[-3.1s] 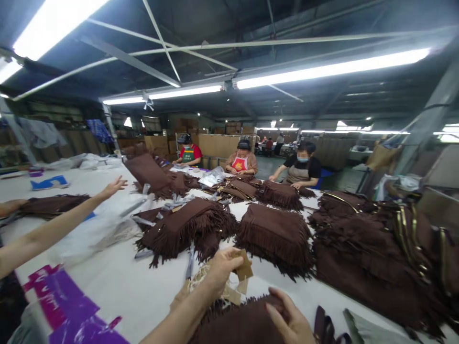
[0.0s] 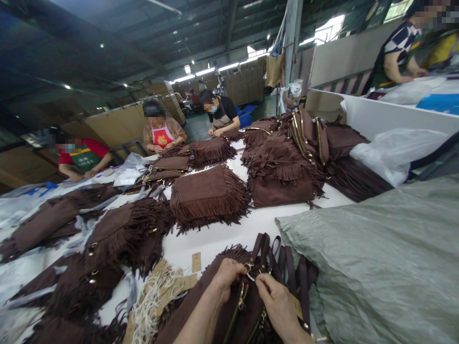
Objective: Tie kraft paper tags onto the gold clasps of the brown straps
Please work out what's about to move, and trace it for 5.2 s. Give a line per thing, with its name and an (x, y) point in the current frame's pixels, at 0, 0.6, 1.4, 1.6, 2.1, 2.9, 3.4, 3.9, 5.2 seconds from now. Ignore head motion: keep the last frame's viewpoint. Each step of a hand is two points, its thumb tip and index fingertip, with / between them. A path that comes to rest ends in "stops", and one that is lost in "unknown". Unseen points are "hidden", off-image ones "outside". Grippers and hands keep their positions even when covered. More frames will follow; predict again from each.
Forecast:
kraft paper tag with white string: (295, 306) (294, 302) (293, 303) (293, 304) (247, 276) stops
brown strap with gold clasp: (254, 256) (253, 255) (253, 253) (252, 253) (251, 254) (248, 252) stops
right hand: (258, 279)/(255, 288) (256, 277)/(254, 285) (256, 276)/(253, 281) (254, 276)/(252, 281) (251, 276)/(248, 283) (255, 273)/(252, 275) (254, 274)/(251, 277) stops

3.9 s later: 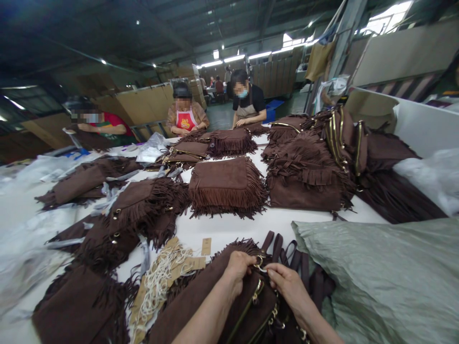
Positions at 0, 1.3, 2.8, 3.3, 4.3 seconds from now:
left hand: (257, 259)/(253, 265) (257, 261)/(253, 265) (259, 258)/(253, 266) (252, 271)/(258, 267) (254, 269)/(256, 277)

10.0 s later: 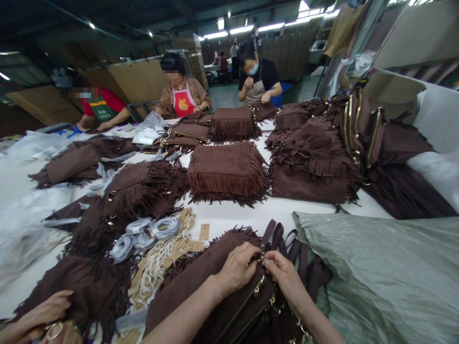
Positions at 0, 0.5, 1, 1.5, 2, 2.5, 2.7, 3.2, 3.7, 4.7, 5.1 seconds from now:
left hand: (253, 261)/(262, 256) (255, 261)/(264, 262) (255, 261)/(263, 264) (253, 263)/(258, 264) (257, 263)/(263, 265) (256, 260)/(258, 267) (254, 262)/(258, 266) (255, 263)/(258, 265) (254, 265)/(257, 265) (251, 266)/(257, 267) (256, 264)/(256, 264)

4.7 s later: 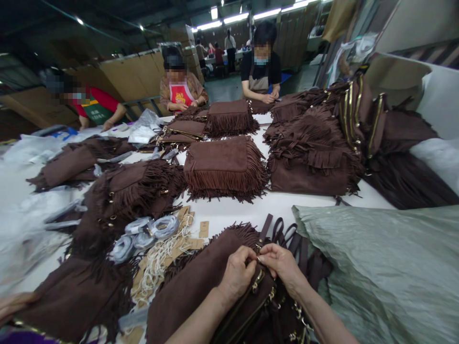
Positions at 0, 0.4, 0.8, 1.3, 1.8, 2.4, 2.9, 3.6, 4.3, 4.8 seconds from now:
kraft paper tag with white string: (258, 257) (258, 257) (259, 257) (258, 257) (261, 256) (269, 254) (265, 252) (263, 255) (267, 255) (270, 255)
left hand: (250, 262)/(255, 263) (255, 259)/(255, 259) (255, 260)/(254, 256) (250, 262)/(253, 257) (261, 265)/(260, 261) (263, 257)/(264, 263) (259, 249)/(260, 258) (257, 249)/(258, 259) (257, 257)/(260, 255) (262, 260)/(264, 260)
right hand: (258, 256)/(261, 254) (258, 256)/(262, 255) (259, 256)/(261, 255) (260, 256)/(261, 254) (263, 253)/(265, 254) (273, 251)/(276, 252) (269, 256)/(266, 255) (267, 255)/(265, 258) (272, 256)/(269, 260) (276, 258)/(272, 260)

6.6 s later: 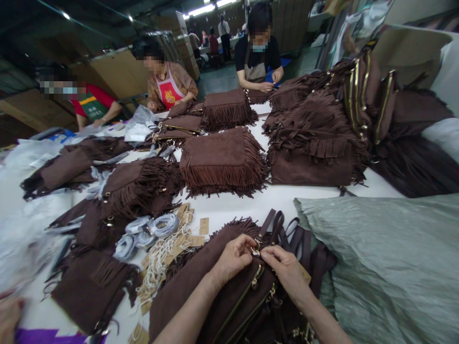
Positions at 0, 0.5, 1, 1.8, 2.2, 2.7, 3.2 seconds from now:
kraft paper tag with white string: (306, 276) (306, 276) (253, 252) (249, 251) (255, 250) (257, 252) (257, 254)
left hand: (251, 259)/(256, 249) (253, 253)/(257, 256) (239, 252)/(243, 255) (240, 254)/(244, 250) (252, 253)/(261, 249) (250, 256)/(256, 259) (246, 255)/(245, 254)
right hand: (263, 252)/(261, 258) (262, 252)/(260, 259) (266, 253)/(260, 252) (259, 254)/(253, 257) (261, 252)/(256, 255) (263, 254)/(258, 258) (270, 261)/(264, 259)

